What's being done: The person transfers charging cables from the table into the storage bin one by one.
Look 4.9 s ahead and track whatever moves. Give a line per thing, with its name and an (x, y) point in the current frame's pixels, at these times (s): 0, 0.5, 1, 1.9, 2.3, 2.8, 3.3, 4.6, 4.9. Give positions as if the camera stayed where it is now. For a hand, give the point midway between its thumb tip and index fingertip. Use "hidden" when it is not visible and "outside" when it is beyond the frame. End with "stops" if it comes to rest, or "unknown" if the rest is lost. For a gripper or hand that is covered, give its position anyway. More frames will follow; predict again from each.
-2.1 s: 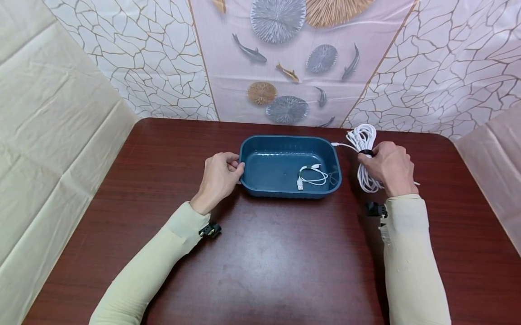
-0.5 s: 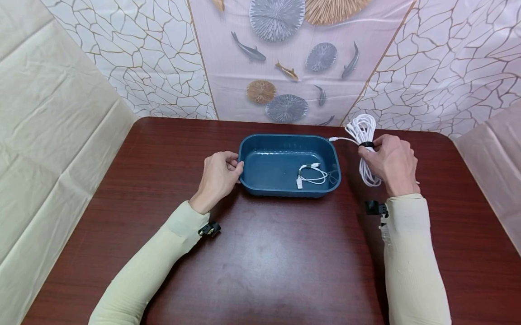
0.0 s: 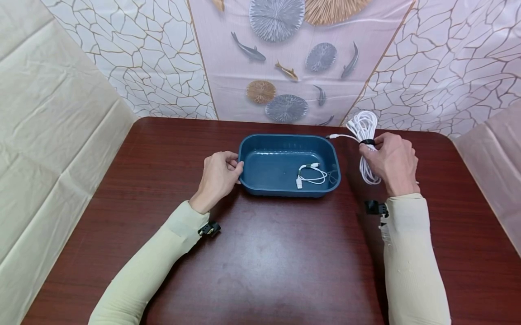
large white cable bundle with black strap: (367, 144) (367, 142) (368, 140) (364, 138) (363, 138) (363, 137) (362, 136) stops
right hand: (372, 143) (374, 142) (374, 139) (370, 136) (369, 136) (368, 136) (367, 135) (364, 134) (363, 133)

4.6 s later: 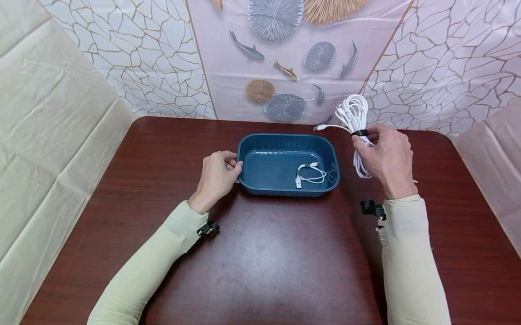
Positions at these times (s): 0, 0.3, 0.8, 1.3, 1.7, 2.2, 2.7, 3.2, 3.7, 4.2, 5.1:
large white cable bundle with black strap: (359, 134) (358, 133) (355, 131) (353, 131) (352, 131) (350, 131) (347, 131) (342, 132) (338, 133) (334, 134) (325, 136)
right hand: (363, 133) (363, 132) (361, 131) (358, 130) (358, 130) (355, 131) (352, 131) (347, 131) (342, 132) (338, 133) (330, 136)

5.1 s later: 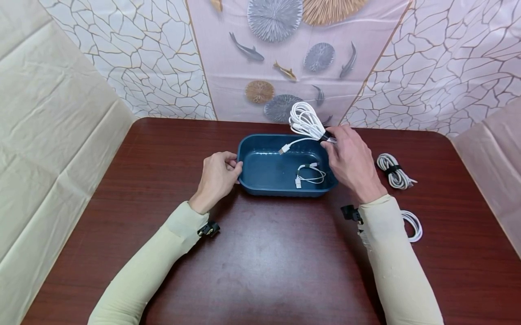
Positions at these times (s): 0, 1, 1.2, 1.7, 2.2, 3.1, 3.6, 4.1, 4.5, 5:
large white cable bundle with black strap: (325, 136) (316, 140) (314, 140) (310, 142) (302, 145) (296, 148) (295, 150) (293, 153) (291, 154) (290, 157)
right hand: (329, 136) (320, 140) (319, 140) (314, 141) (306, 145) (301, 149) (299, 150) (298, 151) (296, 153) (295, 155)

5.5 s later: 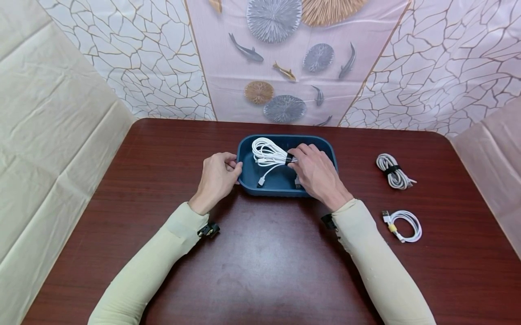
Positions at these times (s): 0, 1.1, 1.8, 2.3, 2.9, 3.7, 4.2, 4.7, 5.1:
large white cable bundle with black strap: (289, 159) (288, 162) (287, 164) (287, 165) stops
right hand: (294, 158) (292, 161) (291, 163) (291, 164) (291, 166) stops

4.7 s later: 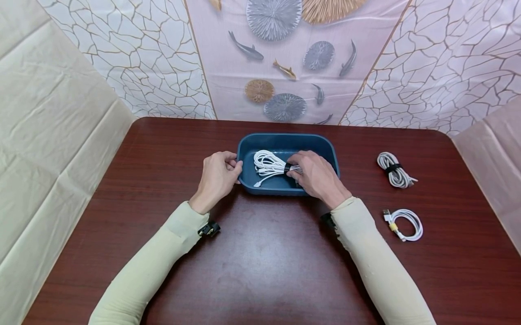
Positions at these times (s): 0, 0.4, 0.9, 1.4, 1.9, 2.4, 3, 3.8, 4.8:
right hand: (292, 168) (292, 167) (293, 165) (296, 162) (300, 160) (308, 156) (314, 152) (326, 147) (340, 142)

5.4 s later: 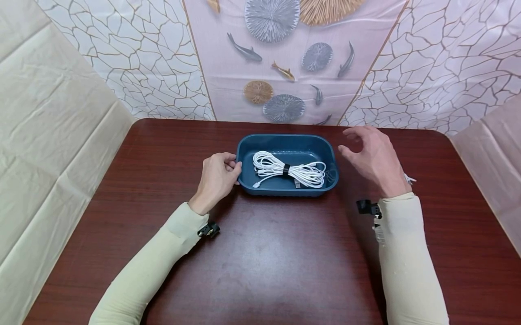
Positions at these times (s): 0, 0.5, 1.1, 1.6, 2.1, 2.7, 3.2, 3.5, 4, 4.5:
right hand: (346, 140) (352, 139) (358, 139) (365, 139) (371, 139) (377, 141) (383, 141) (385, 143) (389, 146) (390, 147)

